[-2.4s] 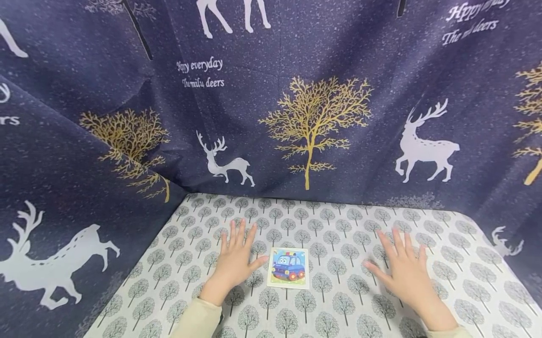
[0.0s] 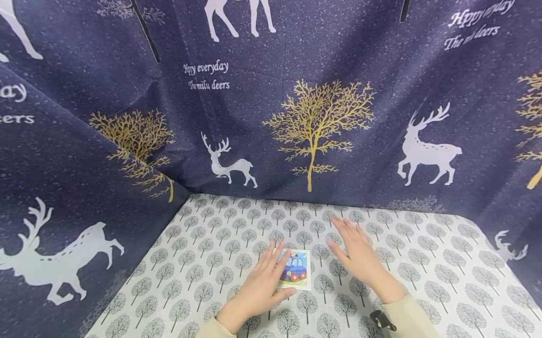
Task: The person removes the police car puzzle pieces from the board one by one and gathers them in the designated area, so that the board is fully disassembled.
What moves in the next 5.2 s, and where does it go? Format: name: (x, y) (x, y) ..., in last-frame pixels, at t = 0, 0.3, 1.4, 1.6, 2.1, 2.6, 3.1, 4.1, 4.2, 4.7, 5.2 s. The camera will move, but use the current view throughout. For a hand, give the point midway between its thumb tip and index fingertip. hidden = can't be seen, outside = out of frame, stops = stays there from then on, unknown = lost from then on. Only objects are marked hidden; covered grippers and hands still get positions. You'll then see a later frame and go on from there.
right hand: (330, 230) (325, 228) (302, 231) (299, 233) (290, 238) (283, 244) (281, 248) (282, 255) stops

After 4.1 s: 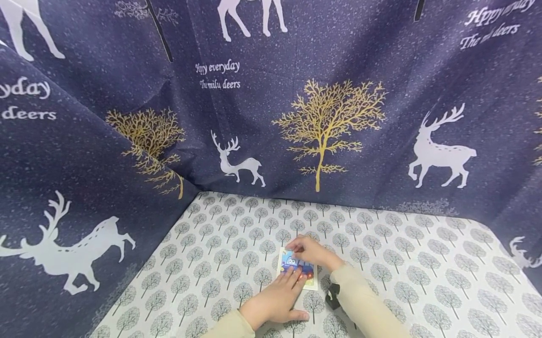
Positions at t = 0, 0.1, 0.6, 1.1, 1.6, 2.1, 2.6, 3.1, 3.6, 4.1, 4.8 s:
light blue corner puzzle piece: (288, 254) (288, 254) (288, 254) (287, 253) (287, 252) (289, 250) (301, 245) (317, 244) (328, 248) (334, 251) (337, 252)
right hand: (289, 254) (289, 254) (289, 254) (287, 252) (287, 250) (291, 247) (304, 242) (320, 241) (330, 245) (336, 248) (338, 249)

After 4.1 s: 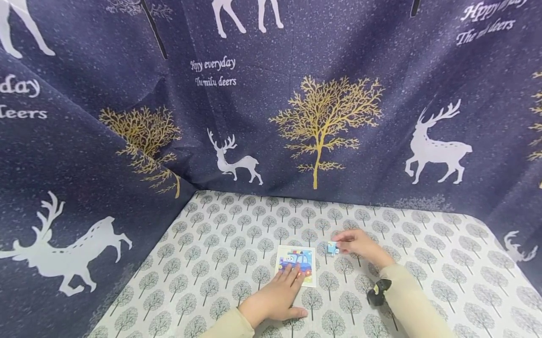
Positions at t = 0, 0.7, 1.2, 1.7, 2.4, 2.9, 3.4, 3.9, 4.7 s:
right hand: (334, 245) (336, 247) (336, 249) (335, 250) (336, 248) (333, 241) (322, 236) (310, 236) (294, 244)

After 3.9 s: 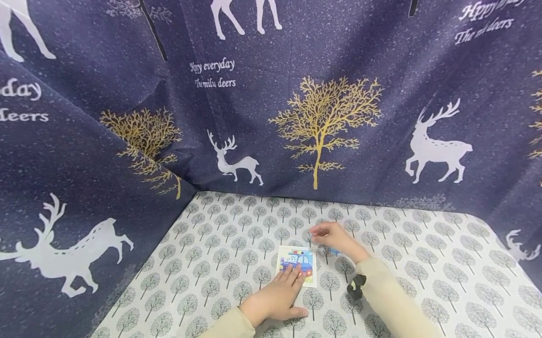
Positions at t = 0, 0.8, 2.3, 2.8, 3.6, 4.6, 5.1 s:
right hand: (310, 237) (295, 245) (290, 255) (291, 254) (298, 253) stops

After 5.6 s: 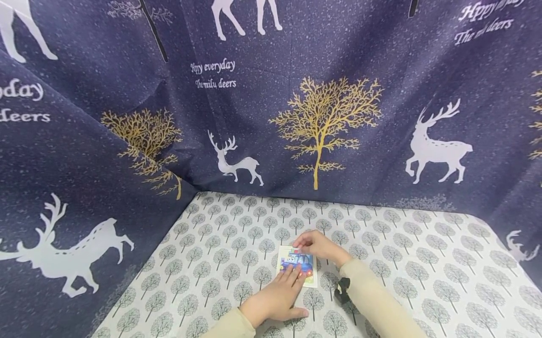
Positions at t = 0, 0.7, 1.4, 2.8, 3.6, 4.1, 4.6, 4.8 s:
puzzle piece with red siren light: (296, 252) (299, 247) (310, 242) (344, 241) (354, 248) stops
right hand: (297, 250) (299, 244) (309, 239) (344, 239) (355, 247) stops

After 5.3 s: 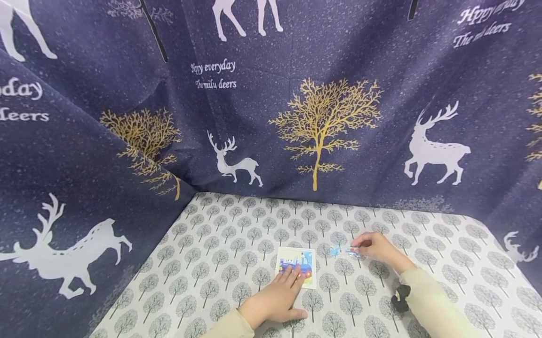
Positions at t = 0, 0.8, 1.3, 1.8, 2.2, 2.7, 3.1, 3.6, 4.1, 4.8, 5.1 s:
right hand: (355, 251) (347, 242) (334, 238) (319, 239) (307, 245) (303, 254) (303, 260) (304, 261) (304, 258) (305, 254) (304, 253)

